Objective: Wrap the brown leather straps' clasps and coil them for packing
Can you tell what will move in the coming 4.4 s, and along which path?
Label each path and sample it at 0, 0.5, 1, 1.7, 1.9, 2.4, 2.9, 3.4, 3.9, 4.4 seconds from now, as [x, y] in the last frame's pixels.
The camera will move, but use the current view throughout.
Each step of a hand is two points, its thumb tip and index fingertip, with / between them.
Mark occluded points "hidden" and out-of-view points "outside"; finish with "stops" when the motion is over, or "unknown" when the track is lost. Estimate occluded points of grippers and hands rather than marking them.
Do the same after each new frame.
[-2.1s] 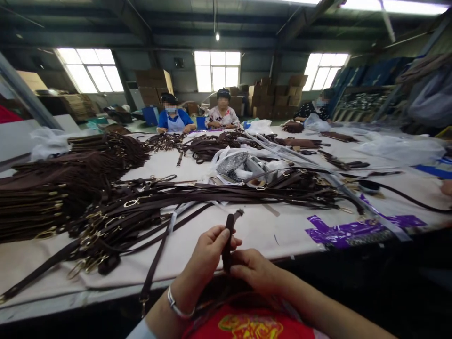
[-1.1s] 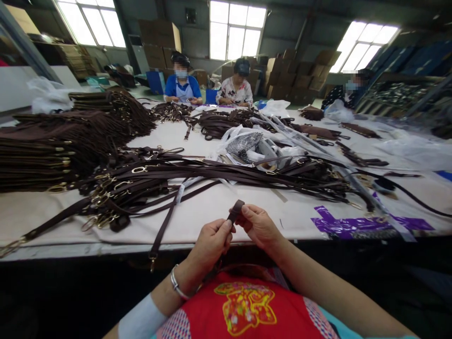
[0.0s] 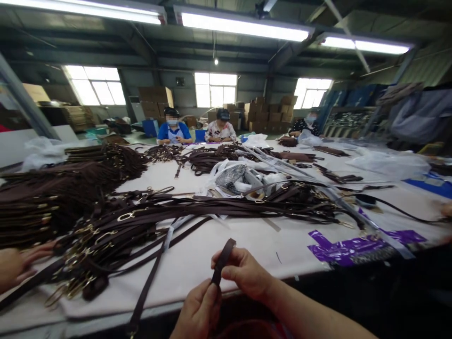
brown leather strap with gold clasp: [221, 264] [209, 276] [172, 270] [108, 267] [63, 267] [13, 269] [57, 267] hidden hidden hidden
left hand: [221, 283]/[220, 302] [208, 299]/[217, 295] [178, 268]/[184, 283] [110, 234]/[128, 235] [74, 216]/[89, 215] [11, 217]/[32, 209] [76, 220]/[86, 214] unknown
right hand: [221, 275]/[216, 261] [209, 269]/[207, 270] [212, 252]/[214, 264] [168, 249]/[163, 238] [172, 245]/[167, 245] [173, 241]/[171, 237] [173, 237]/[175, 226] [188, 235]/[187, 240] [191, 245]/[185, 239] [257, 238]/[267, 251]

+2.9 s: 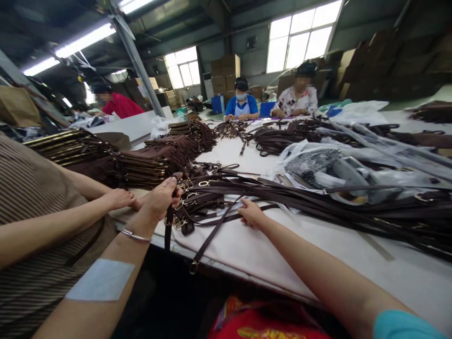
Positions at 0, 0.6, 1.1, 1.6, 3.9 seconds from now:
right hand: [237, 211]/[238, 201] [252, 215]/[250, 219] [253, 224]/[247, 216] [347, 254]/[363, 278] [370, 209]/[370, 205]

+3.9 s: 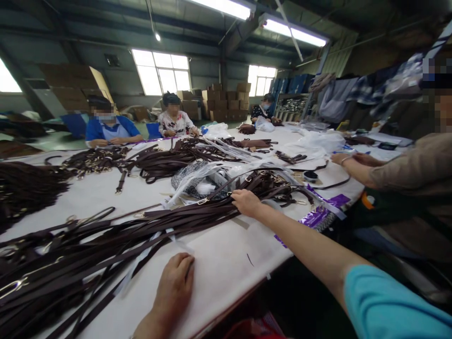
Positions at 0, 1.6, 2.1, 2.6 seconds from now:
left hand: [192, 266]/[195, 259] [205, 241]/[206, 224] [182, 206]/[177, 202] [146, 205]/[142, 214]
right hand: [230, 204]/[230, 201] [216, 193]/[214, 188] unknown

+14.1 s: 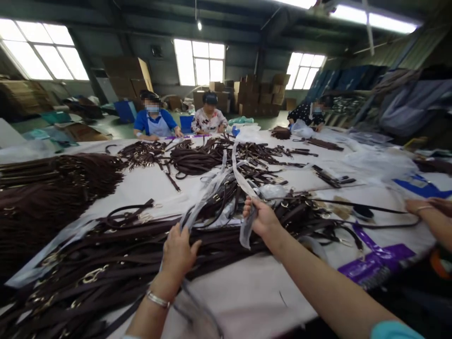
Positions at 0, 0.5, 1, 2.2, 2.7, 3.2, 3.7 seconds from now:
plastic-sleeved strap with gold clasp: [246, 191] [265, 245] [264, 278] [281, 319] [282, 297] [267, 297] [247, 301]
long looped plastic-sleeved strap: [187, 221] [170, 238] stops
roll of clear tape: hidden [313, 253] [313, 253] [313, 253] [313, 253] [314, 252] [285, 243]
left hand: [197, 240]/[191, 225] [255, 313]/[251, 304] [237, 322]/[234, 320] outside outside/[241, 321] outside outside
right hand: [249, 197]/[250, 198] [261, 221]/[263, 224] [253, 278]/[257, 269] [258, 310]/[259, 319] [254, 308]/[252, 306] [299, 280]/[306, 283] [301, 279]/[300, 287]

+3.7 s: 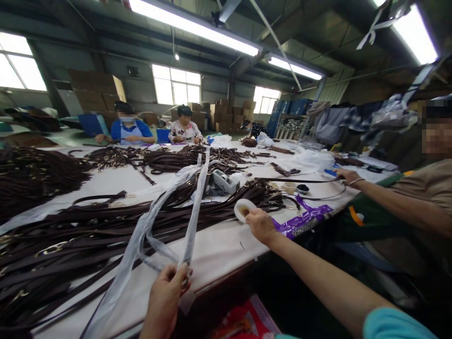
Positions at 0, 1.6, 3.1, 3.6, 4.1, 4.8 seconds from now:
plastic-sleeved strap with gold clasp: [197, 201] hidden [184, 197] [184, 197] [184, 197] [213, 187]
roll of clear tape: [244, 210] hidden outside outside outside hidden
right hand: [248, 220]/[248, 226] [231, 171]/[227, 172] unknown

